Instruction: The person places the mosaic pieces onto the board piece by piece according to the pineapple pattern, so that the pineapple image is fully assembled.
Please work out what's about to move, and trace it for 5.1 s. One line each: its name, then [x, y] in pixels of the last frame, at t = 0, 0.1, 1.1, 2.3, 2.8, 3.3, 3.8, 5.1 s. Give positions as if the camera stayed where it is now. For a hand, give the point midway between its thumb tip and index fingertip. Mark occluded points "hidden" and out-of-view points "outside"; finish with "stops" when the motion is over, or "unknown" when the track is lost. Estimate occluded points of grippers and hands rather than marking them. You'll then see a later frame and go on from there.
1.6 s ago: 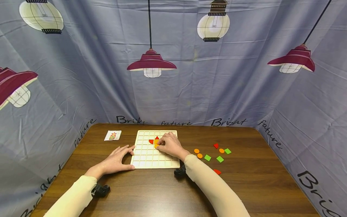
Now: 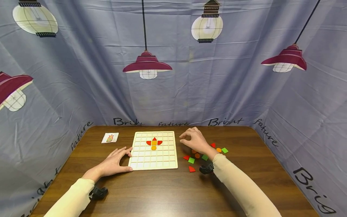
red quarter-circle mosaic piece: [214, 145] [214, 145] [214, 146] [208, 146] [208, 145] [208, 145] [205, 145] [160, 147]
right hand: [184, 140] [189, 140] [217, 145] [211, 145] [213, 146] [214, 146] [211, 146] [165, 148]

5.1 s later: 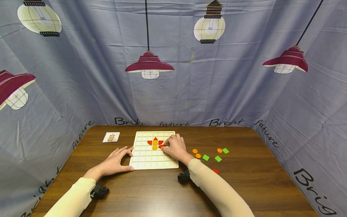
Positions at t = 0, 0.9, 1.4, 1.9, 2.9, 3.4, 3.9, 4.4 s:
right hand: [166, 148] [163, 147] [164, 148] [180, 141] [193, 158] stops

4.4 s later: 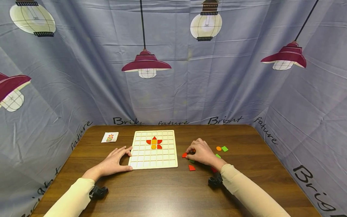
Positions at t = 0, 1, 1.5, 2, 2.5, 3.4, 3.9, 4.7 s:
red quarter-circle mosaic piece: [184, 156] [185, 155] [185, 155] [178, 147] [151, 145] [148, 147] stops
right hand: [190, 156] [189, 156] [190, 156] [183, 149] [157, 145] [152, 147] [152, 147] [157, 143]

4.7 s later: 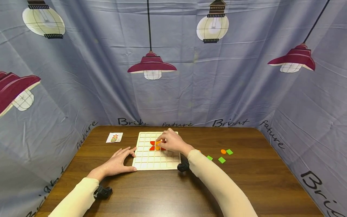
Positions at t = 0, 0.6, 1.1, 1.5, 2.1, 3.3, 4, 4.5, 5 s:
green square mosaic piece: [229, 152] hidden hidden hidden [229, 152] [230, 151] [224, 146] [194, 142] [169, 147]
right hand: [161, 144] [194, 139] [213, 142] [223, 148] [235, 153] [235, 153] [230, 148] [199, 144] [175, 148]

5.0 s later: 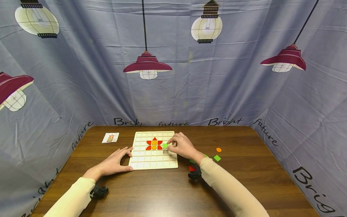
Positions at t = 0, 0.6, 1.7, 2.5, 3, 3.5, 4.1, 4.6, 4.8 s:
green square mosaic piece: [165, 146] [155, 152] stops
right hand: [171, 147] [161, 153] [160, 152] [165, 148] [185, 139] [205, 142] [218, 148] [224, 150] [223, 150]

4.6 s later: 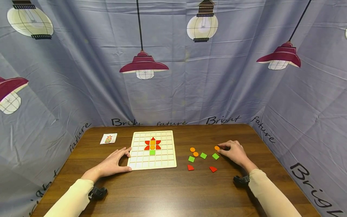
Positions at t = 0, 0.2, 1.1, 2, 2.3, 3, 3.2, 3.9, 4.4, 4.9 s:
orange round mosaic piece: [217, 148] [217, 148] [216, 148] [184, 145] [170, 148] [159, 152] stops
right hand: [222, 148] [221, 149] [220, 149] [187, 146] [174, 149] [162, 153] [162, 153] [161, 152] [170, 149] [186, 145]

